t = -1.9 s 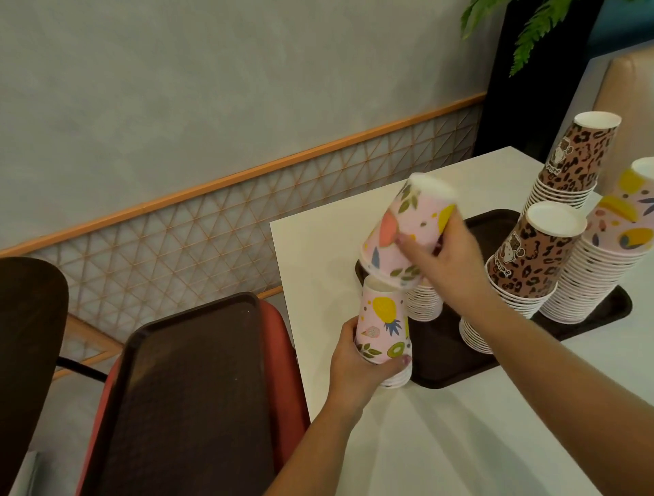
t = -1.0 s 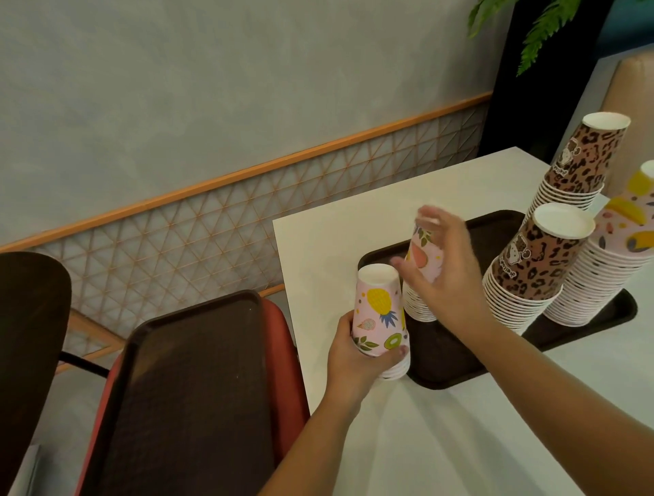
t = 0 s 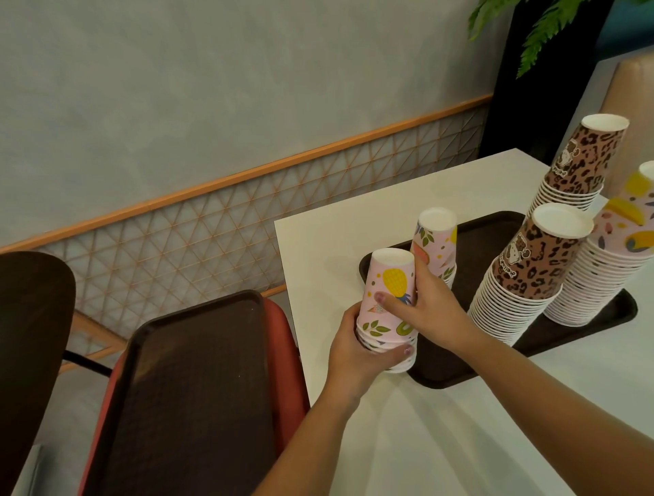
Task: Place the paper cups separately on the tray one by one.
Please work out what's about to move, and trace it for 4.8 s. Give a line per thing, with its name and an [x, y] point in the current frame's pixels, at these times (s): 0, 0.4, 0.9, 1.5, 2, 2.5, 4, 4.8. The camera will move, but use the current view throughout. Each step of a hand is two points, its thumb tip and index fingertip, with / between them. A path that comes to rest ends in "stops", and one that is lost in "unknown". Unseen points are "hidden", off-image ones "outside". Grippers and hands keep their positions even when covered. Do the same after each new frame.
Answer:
pink fruit-print paper cup: [389, 294] [393, 286] [451, 172] [433, 237] [437, 238] hidden hidden hidden
pink fruit-print paper cup: hidden hidden [391, 312] [390, 303] [388, 287] [406, 245] hidden hidden
short stack of pink fruit-print cups: [388, 337] [389, 341] [390, 323] [390, 315] [388, 323] [395, 328] [428, 188] [438, 217]
left hand: [415, 354]/[380, 305] [415, 353]/[382, 306] [409, 358]/[380, 320] [415, 354]/[380, 312] [421, 348]/[380, 293] [419, 354]/[390, 311] [422, 289]/[376, 239] [424, 304]/[392, 260]
right hand: [372, 292]/[383, 257] [380, 284]/[391, 252] [431, 167]/[466, 139] [419, 227]/[455, 190] [367, 301]/[381, 262] [384, 252]/[405, 228] [396, 212]/[435, 161] [430, 217]/[476, 173]

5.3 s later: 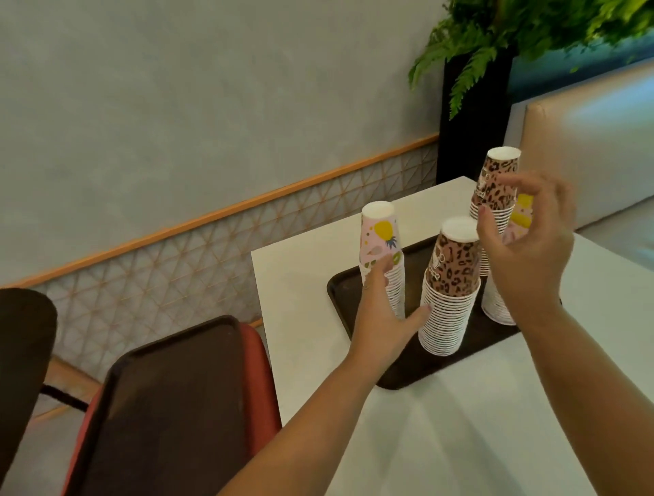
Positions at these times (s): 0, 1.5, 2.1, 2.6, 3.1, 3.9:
stack of pink pineapple-print cups: [381, 258] [381, 258] [391, 260] [371, 265] [352, 250] [343, 240]
stack of pink fruit-and-blue-leaf cups: [511, 251] [521, 249] [504, 259] [442, 264] [396, 234] [389, 222]
stack of leopard-print cups: [451, 286] [467, 228] stops
left hand: [431, 305]/[393, 253] [485, 228]/[450, 201] [417, 258]/[366, 235] [393, 265]/[356, 245] [372, 253]/[338, 233] [360, 233]/[318, 220]
right hand: [483, 205]/[501, 179] [510, 246]/[526, 214] [494, 275]/[506, 236] [431, 280]/[441, 238] [384, 246]/[399, 212] [389, 229]/[409, 192]

